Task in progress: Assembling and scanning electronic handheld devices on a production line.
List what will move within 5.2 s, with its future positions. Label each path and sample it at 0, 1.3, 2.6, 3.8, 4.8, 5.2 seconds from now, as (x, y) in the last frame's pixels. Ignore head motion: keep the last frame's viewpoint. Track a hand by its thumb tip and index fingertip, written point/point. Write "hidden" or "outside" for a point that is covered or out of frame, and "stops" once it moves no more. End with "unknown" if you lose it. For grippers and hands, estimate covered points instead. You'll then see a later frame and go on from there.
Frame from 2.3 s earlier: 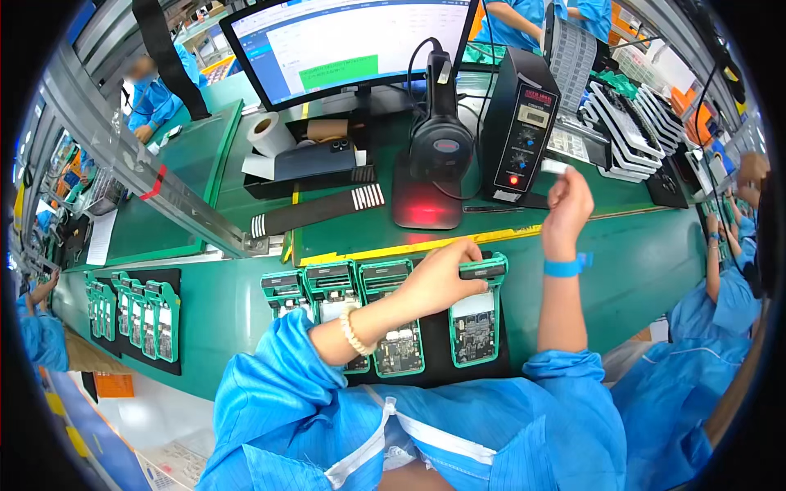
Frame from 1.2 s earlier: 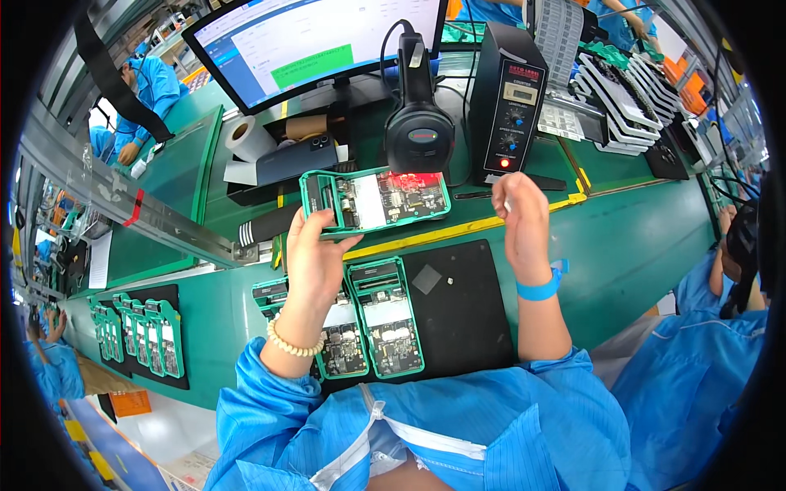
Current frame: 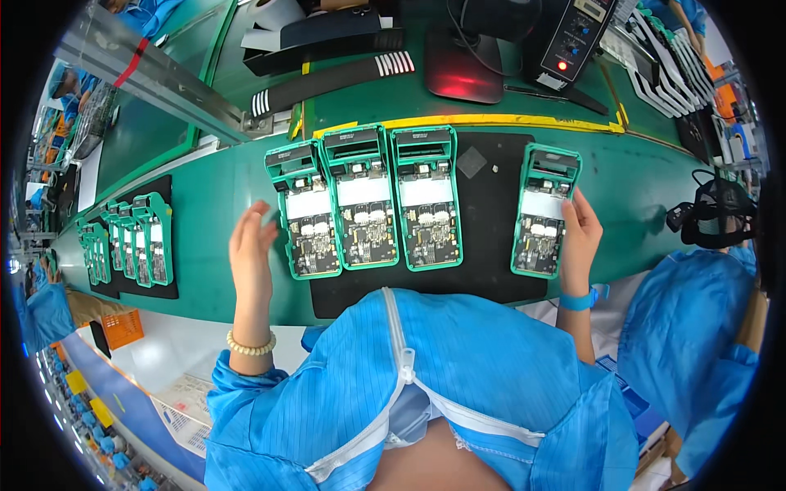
green handheld device: (306, 211) (632, 184) (624, 193) stops
green handheld device: (362, 199) (649, 184) (641, 186) stops
green handheld device: (427, 198) (658, 185) stops
green handheld device: (543, 212) (671, 186) stops
black mat: (454, 233) (639, 201) stops
green handheld device: (117, 238) (117, 238) (241, 271) (351, 220) (356, 210) (356, 210)
green handheld device: (129, 241) (129, 241) (289, 264) (414, 217) (424, 212) (424, 212)
green handheld device: (142, 242) (142, 242) (346, 249) (468, 204) (478, 205) (478, 205)
green handheld device: (158, 241) (158, 241) (405, 227) (533, 195) (573, 196) (576, 192)
black mat: (142, 248) (142, 248) (317, 281) (442, 228) (457, 230) (452, 230)
left hand: (252, 214)/(260, 202) (199, 249)/(165, 248) (427, 295)/(416, 284) (330, 238)/(319, 214) (321, 215)/(315, 191) (320, 213)/(307, 183)
right hand: (565, 201)/(566, 185) (590, 221)/(620, 197) (410, 201)/(405, 186) (508, 198)/(532, 152) (526, 208)/(544, 176) (522, 207)/(543, 175)

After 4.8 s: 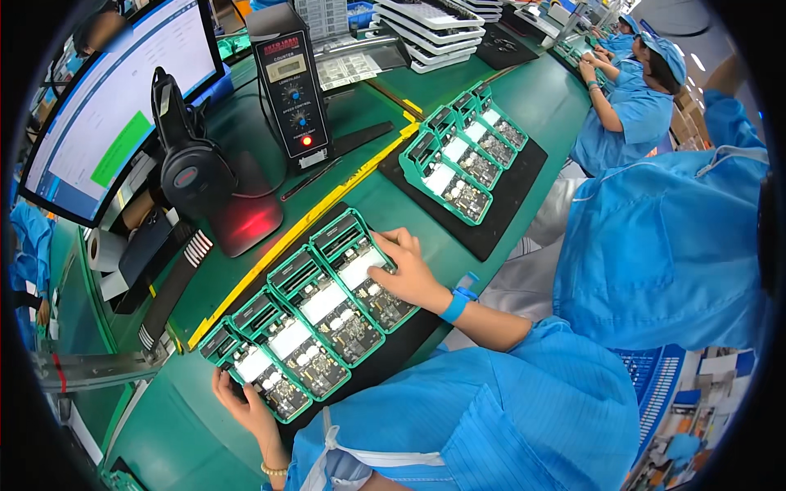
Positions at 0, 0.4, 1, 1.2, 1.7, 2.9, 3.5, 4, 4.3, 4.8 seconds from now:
green handheld device: (255, 371) (255, 371) (255, 371) (254, 373) (253, 422) (212, 343) (198, 269) (276, 365) (275, 393) (253, 402)
green handheld device: (366, 273) (365, 267) (329, 274) stops
white barcode label: hidden hidden hidden hidden (378, 94) (285, 382) (353, 310) (284, 403) (300, 392) hidden
left hand: (244, 387)/(227, 373) (242, 386)/(218, 369) (237, 382)/(212, 367) (212, 357)/(196, 341) (256, 446)/(240, 450) (247, 385)/(234, 392) (180, 286)/(180, 286) (297, 406)/(292, 413) (300, 435)/(265, 451) (219, 383)/(200, 363)
right hand: (375, 270)/(369, 233) (369, 273)/(368, 232) (377, 184)/(383, 172) (398, 64)/(393, 79) (380, 73)/(374, 90) (284, 405)/(278, 370) (342, 329)/(352, 309) (300, 437)/(281, 388) (264, 340)/(259, 305) (319, 324)/(281, 302)

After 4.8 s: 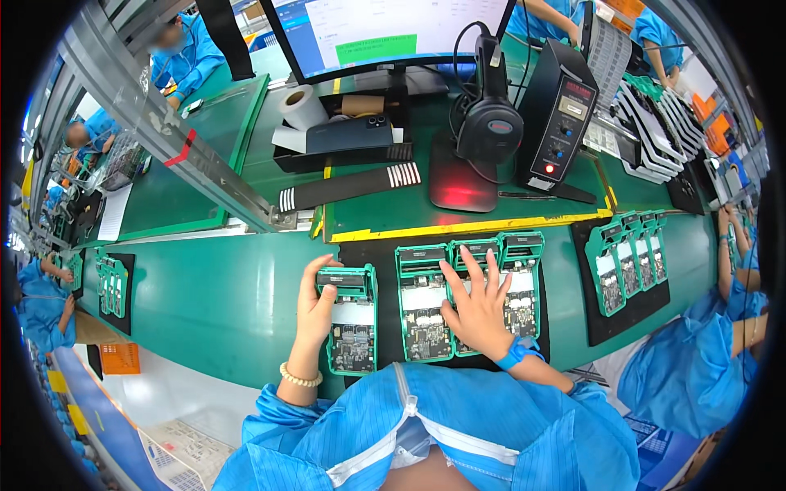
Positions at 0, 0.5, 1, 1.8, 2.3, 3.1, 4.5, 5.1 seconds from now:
green handheld device: (351, 319) (406, 226) (370, 245) (354, 314) (354, 314) (354, 314) (459, 209) (355, 296)
green handheld device: (425, 303) (425, 303) (425, 303) (433, 301) (440, 203) (428, 280) (552, 272) (470, 281)
white barcode label: hidden hidden hidden hidden (491, 169) (461, 293) hidden hidden
left hand: (334, 283)/(327, 255) (395, 165)/(410, 163) (348, 179)/(364, 171) (429, 270)/(414, 247) (382, 193)/(377, 195) (413, 338)/(380, 349) (462, 198)/(445, 159) (376, 310)/(348, 261)
right hand: (450, 304)/(443, 264) (456, 304)/(457, 283) (488, 307)/(496, 305) (594, 148)/(591, 151) (511, 170)/(502, 178) (454, 321)/(458, 280) (563, 268)/(546, 255) (487, 288)/(495, 256)

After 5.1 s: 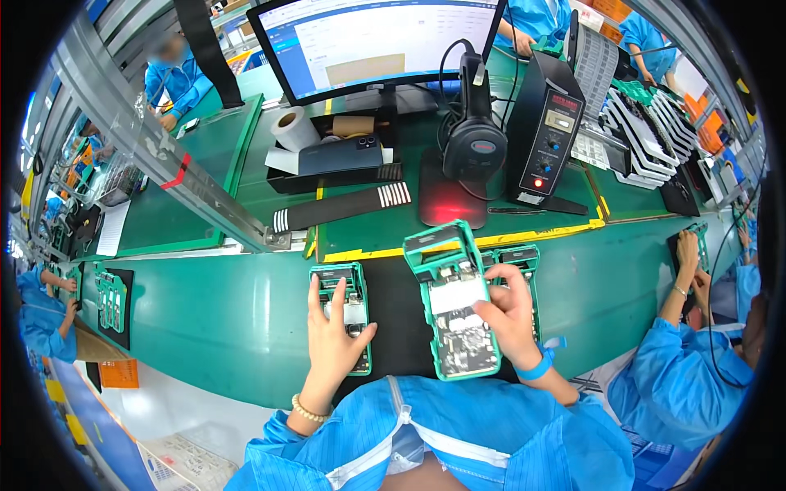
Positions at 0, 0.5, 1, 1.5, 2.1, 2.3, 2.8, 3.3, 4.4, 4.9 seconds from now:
green handheld device: (453, 301) (437, 233) (390, 312) (411, 306) stops
green handheld device: (474, 310) (474, 310) (474, 310) (474, 310) (468, 326) (443, 256) (410, 213) (446, 311) (451, 305) (451, 305)
green handheld device: (518, 276) (518, 276) (518, 276) (518, 276) (518, 276) (518, 276) (518, 276) (518, 276) (533, 318) (437, 208)
white barcode label: hidden hidden hidden hidden (563, 187) (477, 189) (519, 222) (488, 313) hidden hidden
left hand: (369, 328)/(340, 282) (368, 305)/(349, 263) (355, 297)/(347, 265) (453, 273)/(449, 238) (456, 335)/(437, 330) (397, 245)/(395, 241) (374, 222)/(369, 221) (444, 359)/(426, 358) (530, 326)/(518, 311) (387, 215)/(383, 212)
right hand: (476, 305)/(483, 273) (456, 225)/(457, 217) (410, 323)/(421, 287) (595, 195)/(589, 191) (579, 169)/(572, 180) (483, 191)/(477, 187) (508, 227)/(514, 226) (480, 336)/(486, 284) (596, 156)/(590, 165) (529, 176)/(521, 183)

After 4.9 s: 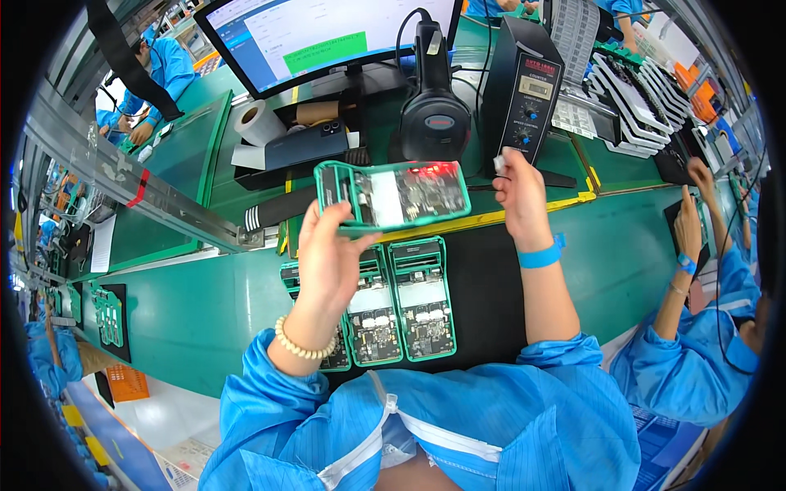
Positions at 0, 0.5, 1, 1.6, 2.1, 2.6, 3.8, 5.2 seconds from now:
green handheld device: (319, 322) (319, 322) (319, 322) (421, 301) (599, 247) (595, 254) stops
green handheld device: (371, 307) (371, 307) (371, 307) (468, 285) (619, 241) stops
green handheld device: (422, 300) (422, 300) (422, 300) (512, 276) (638, 240) stops
green handheld device: (393, 196) (411, 278) (426, 332) (559, 278) (655, 238) stops
black mat: (430, 313) (430, 313) (430, 313) (492, 311) (625, 257) (617, 263) stops
green handheld device: hidden hidden hidden hidden hidden (99, 308) (151, 330) (310, 306)
green handheld device: hidden hidden hidden hidden hidden (105, 312) (170, 336) (362, 307)
green handheld device: hidden hidden hidden hidden hidden (112, 315) (192, 328) (408, 325)
green handheld device: hidden hidden hidden hidden hidden (121, 316) (223, 320) (468, 306)
black mat: (112, 322) (112, 322) (112, 322) (112, 322) (112, 322) (112, 322) (191, 353) (356, 348)
white barcode label: (500, 163) (446, 283) (449, 293) hidden hidden hidden hidden hidden
left hand: (346, 206)/(343, 204) (402, 340)/(379, 344) (394, 358)/(379, 324) (382, 326)/(384, 301) (320, 271)/(309, 247) (143, 336)/(132, 349) (255, 373)/(250, 371) (374, 355)/(361, 335)
right hand: (506, 151)/(499, 159) (438, 305)/(442, 268) (473, 314)/(459, 285) (480, 328)/(506, 288) (577, 285)/(598, 262) (544, 291)/(559, 255) (321, 318)/(316, 300) (462, 336)/(482, 285)

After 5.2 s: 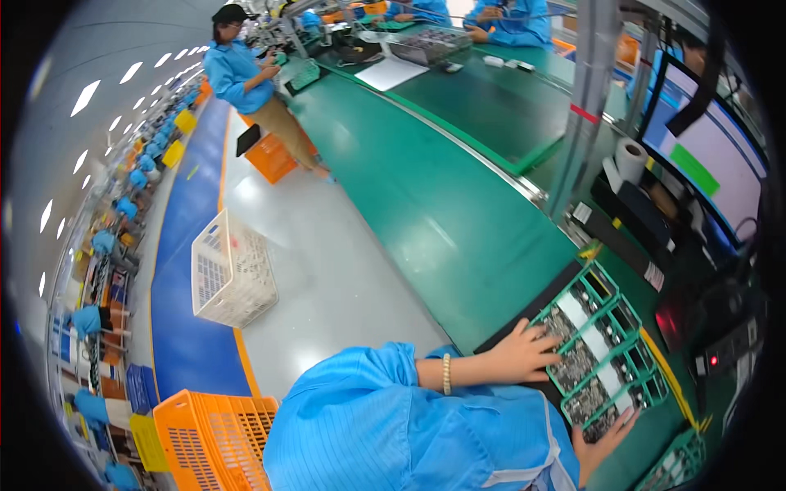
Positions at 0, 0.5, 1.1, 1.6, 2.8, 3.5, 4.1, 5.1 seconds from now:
green handheld device: (572, 307) (561, 314) (556, 315) (535, 312) (657, 290) (605, 359) (582, 340) (547, 308)
green handheld device: (607, 382) (608, 372) (625, 373) (642, 370) stops
green handheld device: (621, 408) (624, 398) (629, 403) (635, 398) stops
black mat: (565, 362) (577, 362) (601, 375) (629, 368) stops
white barcode label: hidden hidden hidden hidden (688, 375) (663, 373) hidden hidden
left hand: (542, 377)/(556, 357) (531, 380)/(547, 367) (535, 312)/(547, 285) (561, 286)/(569, 251) (658, 256)/(650, 260) (603, 382)/(603, 374) (613, 364)/(614, 326) (595, 328)/(604, 306)
right hand: (585, 423)/(634, 405) (571, 429)/(619, 403) (618, 418)/(638, 407) unknown

